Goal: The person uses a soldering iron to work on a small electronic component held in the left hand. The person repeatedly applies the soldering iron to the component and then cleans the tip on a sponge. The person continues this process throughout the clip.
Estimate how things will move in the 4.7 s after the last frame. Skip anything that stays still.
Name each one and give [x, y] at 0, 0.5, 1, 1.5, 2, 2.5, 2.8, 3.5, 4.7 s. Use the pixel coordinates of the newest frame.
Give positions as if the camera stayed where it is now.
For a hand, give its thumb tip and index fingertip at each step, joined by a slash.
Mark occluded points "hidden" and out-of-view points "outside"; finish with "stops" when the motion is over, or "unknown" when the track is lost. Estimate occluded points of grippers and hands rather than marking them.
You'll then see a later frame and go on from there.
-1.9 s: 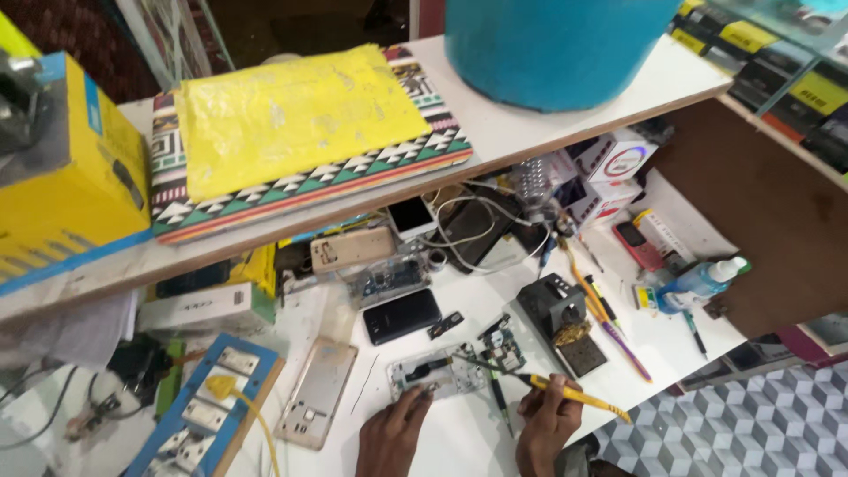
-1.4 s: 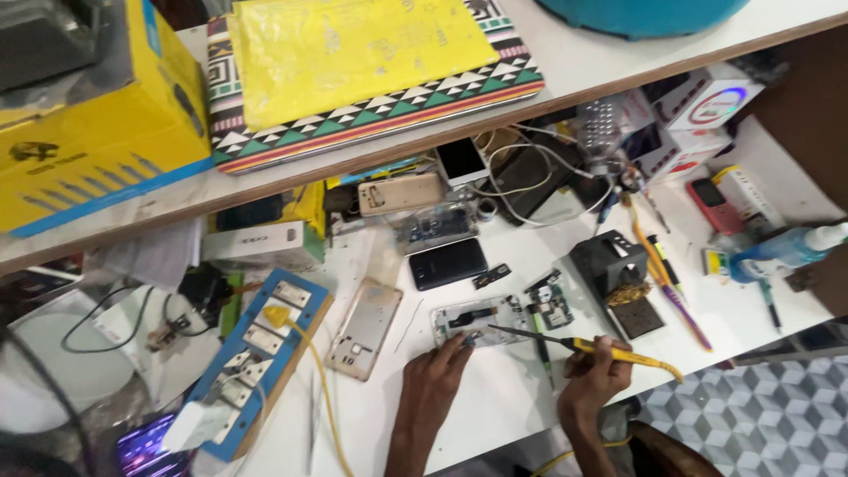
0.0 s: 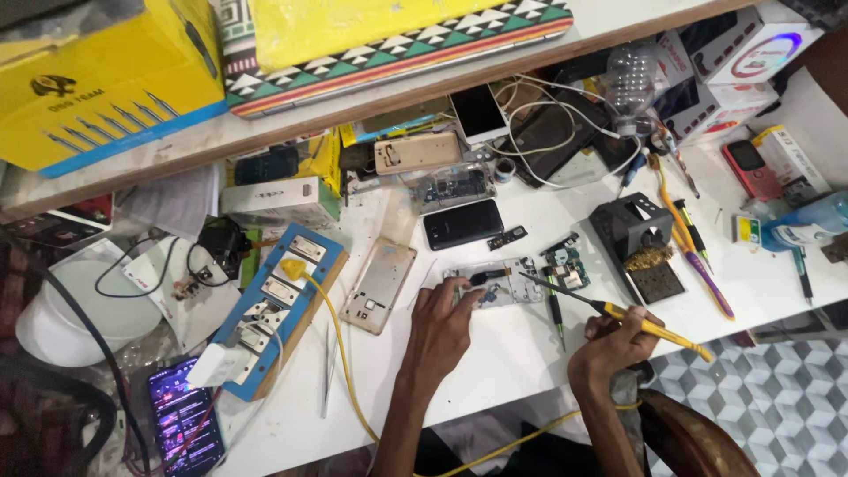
yellow soldering iron: [615, 311] [622, 312] [623, 313] [622, 314] [619, 312] [612, 314] [612, 313] [593, 308] [590, 304]
left hand: [470, 307]/[481, 289] [476, 294]/[504, 274] [485, 300]/[500, 278] [483, 294]/[477, 280] [496, 297]/[470, 287] [477, 313]/[470, 299] stops
right hand: [642, 309]/[633, 314] [647, 307]/[637, 314] [649, 313]/[641, 315] [647, 313]/[639, 317] [645, 309]/[638, 313] [637, 307]/[629, 313] [635, 307]/[629, 311] [612, 296]/[611, 304] [608, 296]/[607, 303]

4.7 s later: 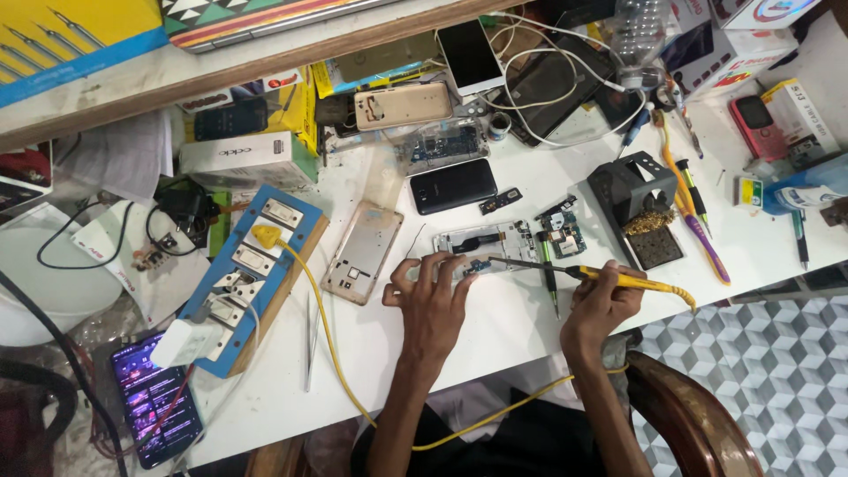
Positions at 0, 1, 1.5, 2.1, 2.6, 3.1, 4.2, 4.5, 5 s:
yellow soldering iron: [592, 273] [597, 277] [598, 277] [625, 278] [674, 294] [625, 289] [580, 274] [588, 273] [573, 269]
green and black precision screwdriver: [550, 278] [550, 278] [550, 278] [550, 278] [565, 263] [410, 221] [427, 239] stops
left hand: [474, 280]/[465, 262] [462, 298]/[473, 271] [456, 296]/[469, 272] [489, 289]/[486, 283] [570, 280]/[552, 262] [430, 232]/[432, 230] [449, 237]/[418, 210] [442, 240]/[421, 219] [447, 241]/[430, 220]
right hand: [613, 264]/[611, 271] [617, 265]/[613, 273] [621, 264]/[619, 272] [659, 276]/[636, 286] [721, 297]/[684, 300] [652, 280]/[637, 292] [602, 262]/[603, 271] [608, 265]/[607, 270] [592, 257]/[590, 265]

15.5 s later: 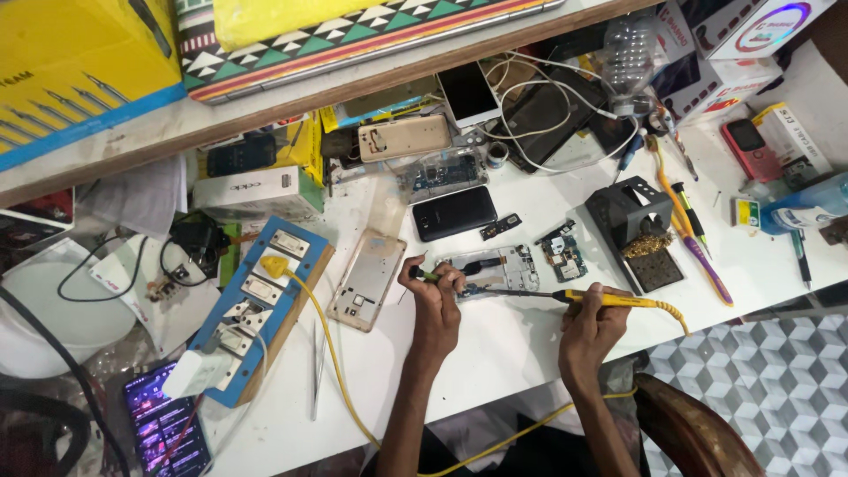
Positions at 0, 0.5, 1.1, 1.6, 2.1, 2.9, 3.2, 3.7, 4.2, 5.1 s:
yellow soldering iron: [576, 295] [576, 298] [581, 299] [578, 296] [576, 294] [575, 296] [570, 294] [572, 290] [578, 289] [648, 300]
small blue circuit board: [472, 289] [472, 289] [472, 289] [472, 289] [472, 289] [472, 289] [472, 289] [472, 289] [476, 290] [530, 374]
green and black precision screwdriver: [428, 276] [428, 278] [432, 279] [432, 279] [429, 276] [425, 276] [426, 277] [437, 282] [450, 315] [484, 402]
left hand: [448, 274]/[433, 262] [449, 275]/[433, 262] [450, 278]/[436, 264] [450, 276]/[435, 262] [447, 274]/[428, 256] [441, 276]/[427, 260] [441, 275]/[429, 262] [444, 287]/[443, 274] [465, 290]/[463, 283] [502, 362]/[504, 354]
right hand: [598, 286]/[594, 293] [598, 288]/[595, 295] [602, 289]/[599, 295] [598, 286]/[596, 292] [597, 284]/[594, 290] [595, 286]/[594, 292] [593, 284]/[591, 289] [593, 279]/[590, 286] [600, 278]/[597, 284] [689, 311]/[653, 300]

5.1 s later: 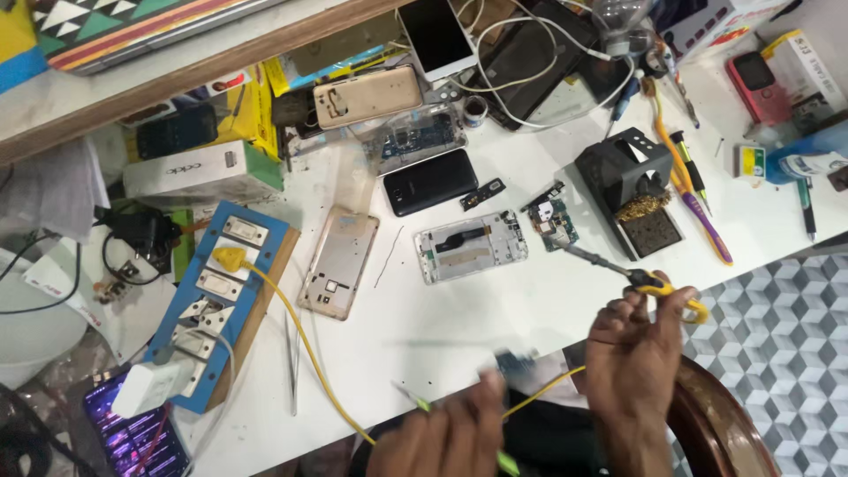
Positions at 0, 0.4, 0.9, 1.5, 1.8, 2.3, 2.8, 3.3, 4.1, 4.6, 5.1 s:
yellow soldering iron: [649, 282] [644, 292] [662, 315] [656, 315] [688, 324] [706, 405] [663, 403] [656, 375] [674, 284] [636, 278] [624, 284]
small blue circuit board: [517, 371] [538, 455] outside [526, 404] outside outside outside [599, 472] [455, 271] stops
green and black precision screwdriver: [461, 429] outside outside outside outside outside outside outside [395, 341] [366, 271] [384, 257]
left hand: [482, 376]/[483, 371] [522, 448]/[512, 448] [583, 475]/[563, 459] [499, 438]/[498, 439] [511, 438]/[507, 438] [520, 414]/[519, 405] [517, 428]/[519, 422] [511, 435]/[517, 429] [437, 293]/[415, 262] [383, 267]/[373, 241] [397, 256]/[396, 228]
right hand: [697, 296]/[655, 282] [685, 299]/[661, 299] [698, 324]/[685, 344] [699, 329]/[677, 320] [730, 342]/[713, 338] [738, 467]/[752, 403] outside/[697, 397] [719, 384]/[688, 383] [716, 292]/[698, 278] [678, 281]/[646, 277] [674, 280]/[632, 279]

